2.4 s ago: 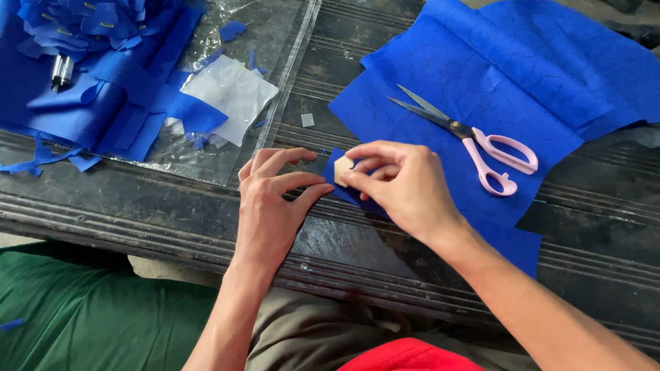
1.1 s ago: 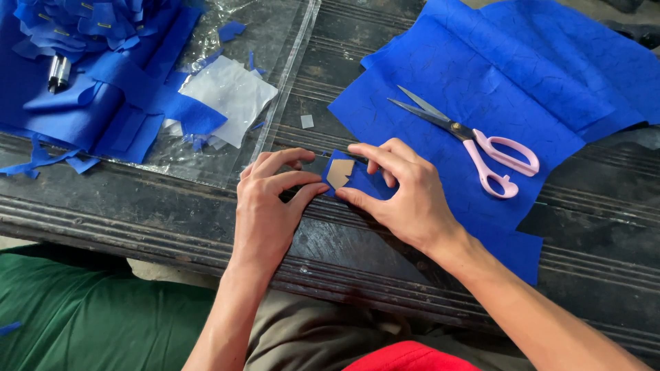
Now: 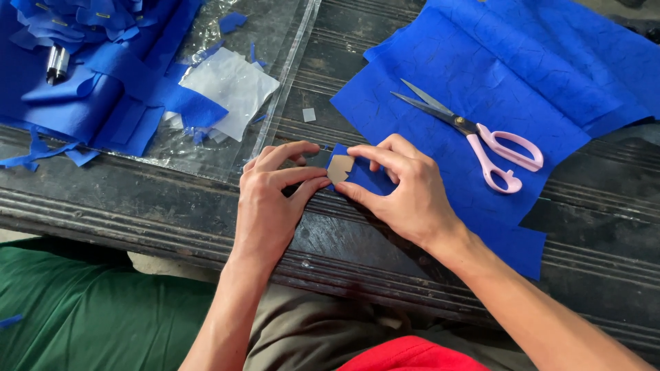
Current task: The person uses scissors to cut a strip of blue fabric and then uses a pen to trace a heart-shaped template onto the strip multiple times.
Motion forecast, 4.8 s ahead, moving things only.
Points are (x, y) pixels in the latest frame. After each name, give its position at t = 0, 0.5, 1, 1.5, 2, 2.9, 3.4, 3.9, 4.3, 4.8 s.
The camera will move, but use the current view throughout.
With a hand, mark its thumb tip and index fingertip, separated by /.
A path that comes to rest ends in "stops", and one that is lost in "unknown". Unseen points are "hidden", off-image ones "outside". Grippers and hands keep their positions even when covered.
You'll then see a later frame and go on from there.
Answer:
small cardboard template: (339, 169) (340, 169) (341, 168) (339, 171) (337, 172) (339, 172) (338, 172) (338, 172) (335, 172) (382, 190)
silver and black pen: (53, 64) (53, 64) (53, 64) (53, 64) (53, 64) (53, 64) (53, 64) (53, 64) (53, 64) (174, 58)
left hand: (328, 180)/(327, 176) (329, 179)/(328, 175) (328, 178)/(328, 173) (329, 183)/(326, 176) (328, 185)/(324, 178) (336, 175)/(336, 167) (336, 178)/(335, 174) (335, 181)/(328, 178) (326, 163)/(326, 158) (186, 73)/(171, 66)
right hand: (341, 185)/(347, 150) (341, 185)/(347, 151) (343, 185)/(354, 145) (361, 185)/(360, 165) (360, 185)/(360, 162) (340, 181)/(342, 161) (340, 185)/(343, 162) (339, 183)/(343, 161) (340, 173)/(348, 154) (331, 170)/(335, 162)

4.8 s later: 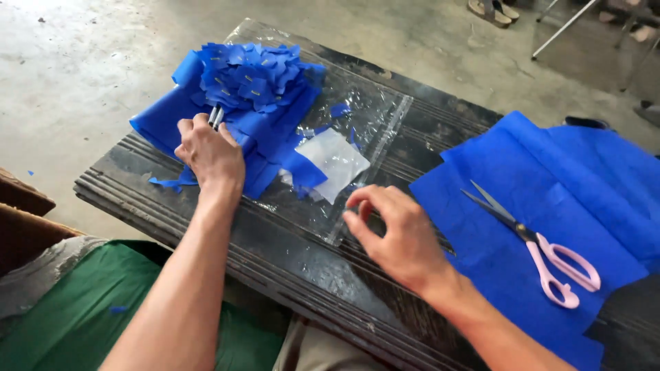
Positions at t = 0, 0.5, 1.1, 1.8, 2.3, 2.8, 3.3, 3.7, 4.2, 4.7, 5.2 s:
small cardboard template: (388, 231) (433, 250) (433, 250) (433, 250) (359, 214) (355, 215) stops
silver and black pen: (213, 116) (249, 107) (325, 143) (465, 204) (437, 209) (429, 229) (415, 221) (407, 218) (409, 215) (413, 214) (409, 219)
left hand: (221, 127)/(210, 122) (249, 121)/(238, 113) (329, 138)/(334, 135) (353, 199)/(358, 193) (358, 219)/(360, 216) (355, 221)/(356, 217) (352, 224)/(347, 217) stops
right hand: (344, 213)/(347, 205) (335, 218)/(340, 211) (354, 199)/(387, 134) (428, 176)/(427, 173) (383, 213)/(385, 203) (381, 207)/(377, 197) (363, 222)/(366, 210) (355, 221)/(361, 211) (359, 223)/(361, 212) stops

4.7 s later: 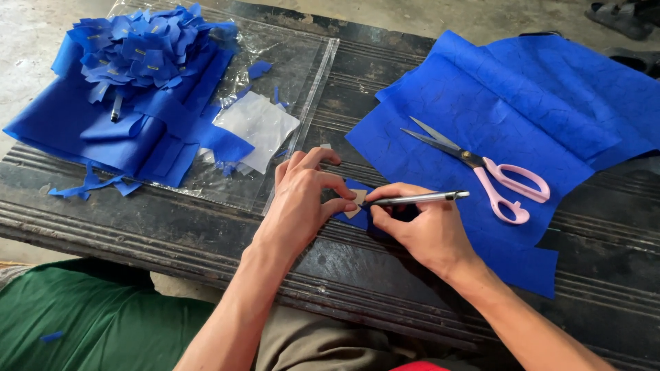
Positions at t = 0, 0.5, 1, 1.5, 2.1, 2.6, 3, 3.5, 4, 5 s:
silver and black pen: (417, 199) (414, 204) (417, 204) (419, 198) (419, 189) (420, 192) (409, 211) (406, 211) (407, 213) (408, 192)
blue fabric strip: (484, 255) (484, 255) (484, 255) (484, 255) (484, 255) (484, 255) (484, 255) (484, 255) (484, 255) (443, 251)
left hand: (358, 211)/(350, 204) (357, 212)/(349, 202) (357, 211)/(350, 203) (358, 213)/(349, 205) (358, 212)/(351, 203) (358, 213)/(352, 203) (355, 212)/(350, 204) (356, 212)/(350, 203) (355, 212)/(350, 203) (355, 214)/(347, 224)
right hand: (366, 210)/(366, 197) (364, 208)/(363, 196) (368, 211)/(366, 199) (373, 201)/(372, 191) (370, 199)/(370, 188) (370, 200)/(371, 189) (356, 223)/(360, 211) (357, 220)/(357, 210) (360, 216)/(359, 208) (369, 183)/(361, 172)

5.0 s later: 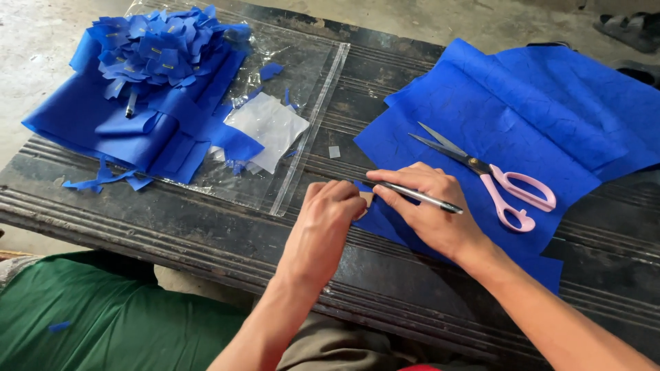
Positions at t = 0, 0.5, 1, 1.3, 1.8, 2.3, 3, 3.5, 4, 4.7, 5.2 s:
silver and black pen: (415, 195) (397, 161) (365, 157) (365, 160) (369, 161) (370, 151) (372, 140) (375, 146) (386, 149) (398, 152) (403, 151)
left hand: (362, 215)/(353, 225) (370, 225)/(366, 206) (365, 226)/(362, 205) (363, 225)/(361, 208) (360, 222)/(361, 218) (360, 222)/(362, 216) (357, 223)/(360, 215) (364, 221)/(366, 214) (363, 221)/(362, 220) stops
right hand: (377, 185)/(369, 174) (360, 187)/(365, 175) (347, 196)/(350, 189) (347, 198)/(351, 192) (346, 199)/(352, 189) (349, 189)/(354, 182) (351, 178)/(361, 169) (349, 183)/(359, 172) (356, 180)/(366, 172) (372, 181)/(379, 174) (371, 181)/(379, 175)

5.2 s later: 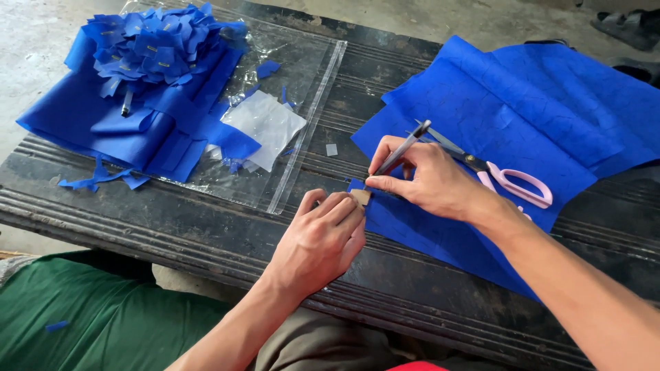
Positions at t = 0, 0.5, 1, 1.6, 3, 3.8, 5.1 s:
small cardboard template: (360, 198) (363, 198) (355, 208) (351, 207) (355, 209) (344, 190) (291, 160)
silver and black pen: (400, 150) (433, 144) (437, 243) (378, 251) (384, 258) (442, 249) (339, 163)
left hand: (362, 218)/(359, 221) (365, 218)/(358, 224) (357, 197)/(361, 207) (353, 198)/(363, 198) (350, 202)/(362, 202) (350, 204)/(348, 173) (420, 221)/(426, 203)
right hand: (368, 181)/(376, 175) (391, 162)/(399, 157) (382, 221)/(390, 217) (347, 219)/(350, 220) (349, 225)/(360, 231) (409, 219)/(402, 211) (491, 194)/(486, 175)

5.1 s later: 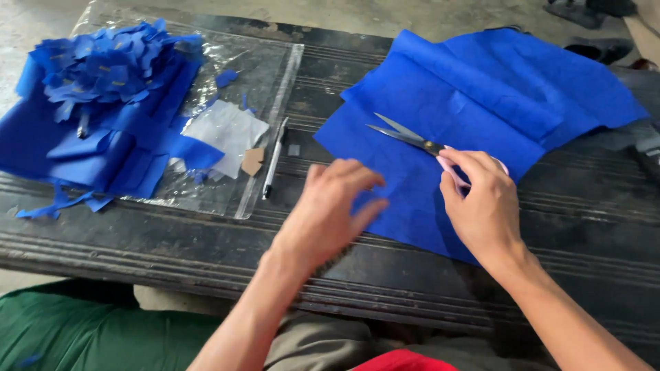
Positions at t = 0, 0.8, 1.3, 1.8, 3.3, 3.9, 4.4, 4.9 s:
silver and black pen: (275, 158) (275, 158) (275, 158) (275, 158) (275, 158) (275, 158) (280, 138) (272, 152)
blue fabric strip: (412, 221) (427, 220) (425, 224) (393, 182) (378, 184) (339, 174) (324, 160) (321, 152)
left hand: (380, 206)/(383, 188) (411, 233)/(407, 212) (406, 225)/(402, 220) (364, 174)/(359, 161) (338, 167)/(342, 191) (307, 134)/(295, 124) (281, 168)/(281, 158) (267, 169)/(261, 155)
right hand: (446, 174)/(438, 156) (469, 187)/(465, 169) (464, 188)/(461, 175) (469, 189)/(471, 163) (442, 199)/(441, 169) (398, 237)/(396, 218) (368, 215)/(370, 205) (359, 206)/(359, 203)

